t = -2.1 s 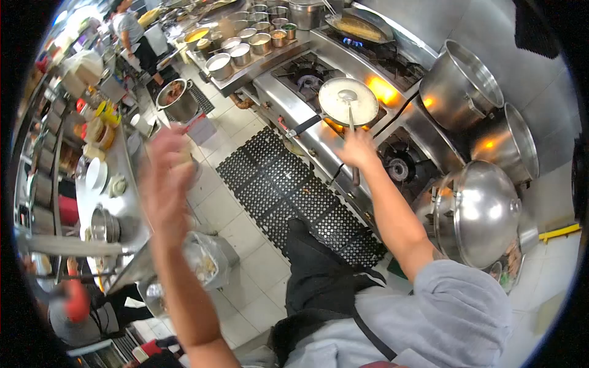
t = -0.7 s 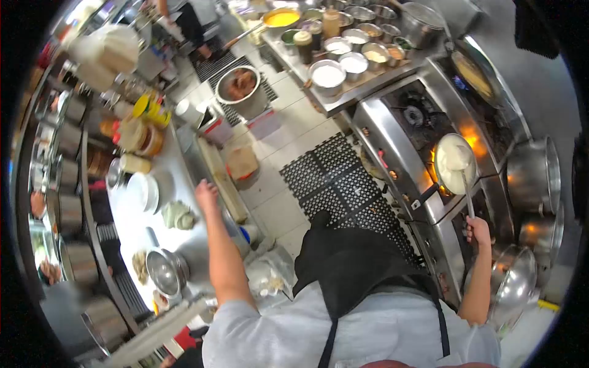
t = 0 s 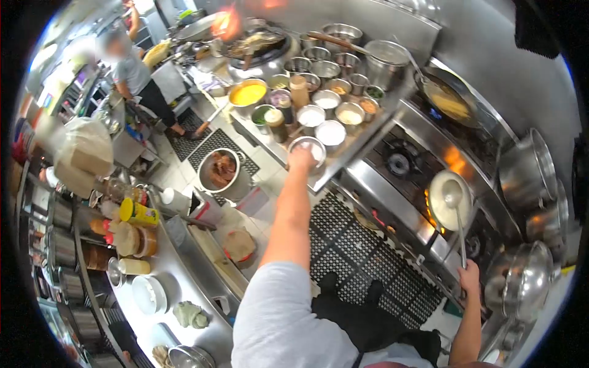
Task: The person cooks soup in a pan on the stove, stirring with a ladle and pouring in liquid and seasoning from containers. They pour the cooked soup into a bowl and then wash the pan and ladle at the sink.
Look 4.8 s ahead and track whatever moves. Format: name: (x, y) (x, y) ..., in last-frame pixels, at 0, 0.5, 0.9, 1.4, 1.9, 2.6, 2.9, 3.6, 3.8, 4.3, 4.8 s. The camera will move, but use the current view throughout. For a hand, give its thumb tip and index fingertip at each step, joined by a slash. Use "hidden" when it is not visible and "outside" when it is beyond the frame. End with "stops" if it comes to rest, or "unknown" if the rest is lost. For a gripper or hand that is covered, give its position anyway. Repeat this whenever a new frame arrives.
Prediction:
long-handled steel ladle: (459, 224) (457, 218) (456, 223) (459, 219) (458, 229) (473, 227) (471, 225) (471, 220) (467, 240) stops
left hand: (314, 161)/(308, 145) (317, 160)/(309, 149) (313, 154)/(311, 149) (304, 166)/(309, 149) (309, 164)/(311, 152) (310, 144)/(313, 138) (311, 153)/(311, 150) (312, 209)/(302, 196) (301, 304)/(291, 301) outside (324, 314)/(309, 314)
right hand: (460, 268)/(464, 264) (455, 268)/(460, 264) (451, 272)/(456, 272) (451, 267)/(456, 264) (458, 252)/(457, 257) (470, 260)/(471, 265) (467, 264)/(468, 266) (473, 264)/(476, 258) (466, 266)/(468, 259) (471, 259)/(471, 259) (473, 261)/(473, 261)

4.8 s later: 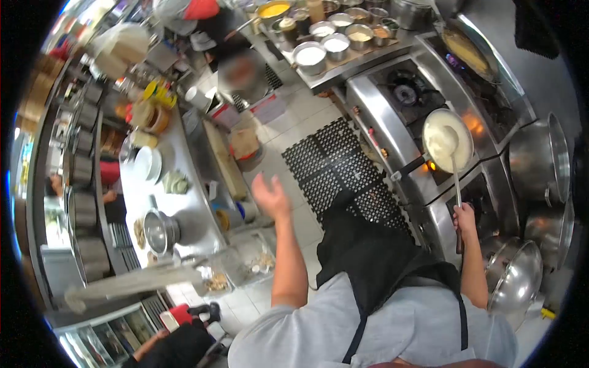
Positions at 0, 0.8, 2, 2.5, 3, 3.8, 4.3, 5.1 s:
long-handled steel ladle: (456, 175) (462, 162) (469, 167) (470, 178) (476, 169) (477, 177) (472, 170) (479, 179)
steel container of white liquid: (310, 58) (330, 57) (444, 110) (444, 111) (450, 109) stops
left hand: (274, 179)/(261, 175) (313, 57)/(309, 64) (440, 96)/(432, 95) (441, 95)/(434, 95) (447, 93)/(439, 91) (448, 94)/(440, 91) (451, 94)/(443, 93) (449, 96)/(442, 96)
right hand: (456, 208)/(456, 208) (454, 196)/(457, 202) (458, 204)/(460, 205) (461, 202)/(459, 208) (466, 204)/(467, 206) (468, 203)/(466, 210) (459, 204)/(461, 206) (470, 206)/(468, 212)

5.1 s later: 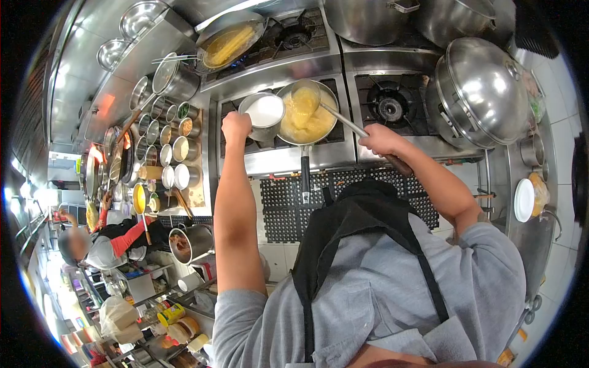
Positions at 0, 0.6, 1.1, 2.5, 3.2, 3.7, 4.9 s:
long-handled steel ladle: (339, 117) (330, 121) (334, 127) (336, 120) (337, 128) (340, 124) (324, 129)
right hand: (361, 143)/(368, 144) (352, 150)/(359, 149) (353, 145)/(360, 150) (356, 144)/(363, 147) (357, 154)/(363, 154) (359, 145)/(366, 149) (347, 142)/(358, 146)

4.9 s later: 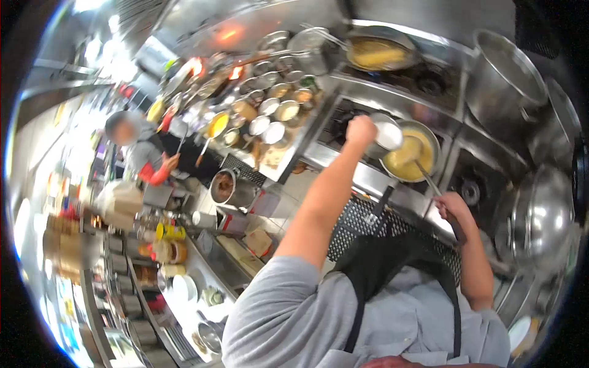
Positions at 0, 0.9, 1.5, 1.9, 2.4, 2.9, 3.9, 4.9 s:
long-handled steel ladle: (426, 176) (424, 175) (441, 169) (430, 164) (420, 184) (434, 169) (428, 173) (420, 178)
right hand: (436, 197)/(442, 205) (429, 209)/(431, 213) (445, 201)/(448, 205) (436, 203)/(439, 201) (425, 207)/(429, 214) (439, 208)/(443, 209) (435, 199)/(437, 206) (432, 200)/(437, 205)

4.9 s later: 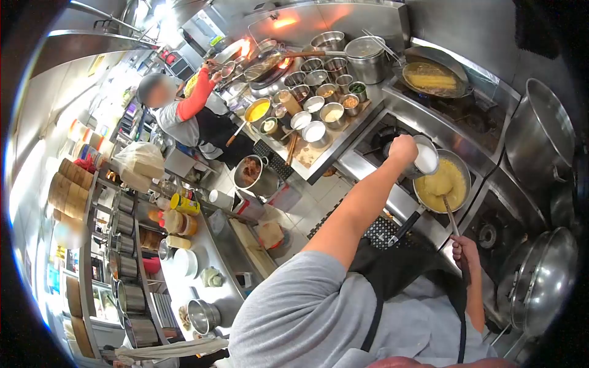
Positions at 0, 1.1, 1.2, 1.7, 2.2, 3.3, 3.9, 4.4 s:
long-handled steel ladle: (449, 212) (451, 213) (455, 214) (471, 201) (451, 212) (461, 205) (472, 214) (463, 203)
right hand: (455, 237)/(458, 242) (453, 239)/(454, 247) (458, 239)/(459, 247) (469, 241)/(474, 242) (447, 242)/(448, 247) (455, 243)/(458, 243) (469, 243)/(470, 250) (458, 240)/(462, 240)

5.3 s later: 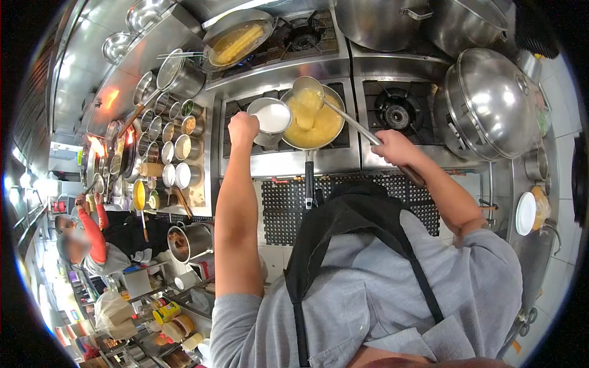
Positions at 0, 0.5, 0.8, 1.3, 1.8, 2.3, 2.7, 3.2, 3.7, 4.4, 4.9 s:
long-handled steel ladle: (348, 119) (353, 130) (349, 142) (347, 118) (334, 139) (345, 122) (339, 120) (333, 143) (348, 117) (339, 140) (347, 124)
right hand: (374, 150)/(380, 150) (373, 165)/(378, 161) (366, 155)/(375, 159) (372, 149)/(379, 149) (353, 165)/(359, 169) (370, 149)/(377, 152) (366, 151)/(370, 146) (355, 160)/(359, 164) (374, 150)/(380, 149) (358, 164)/(361, 166) (375, 155)/(380, 154)

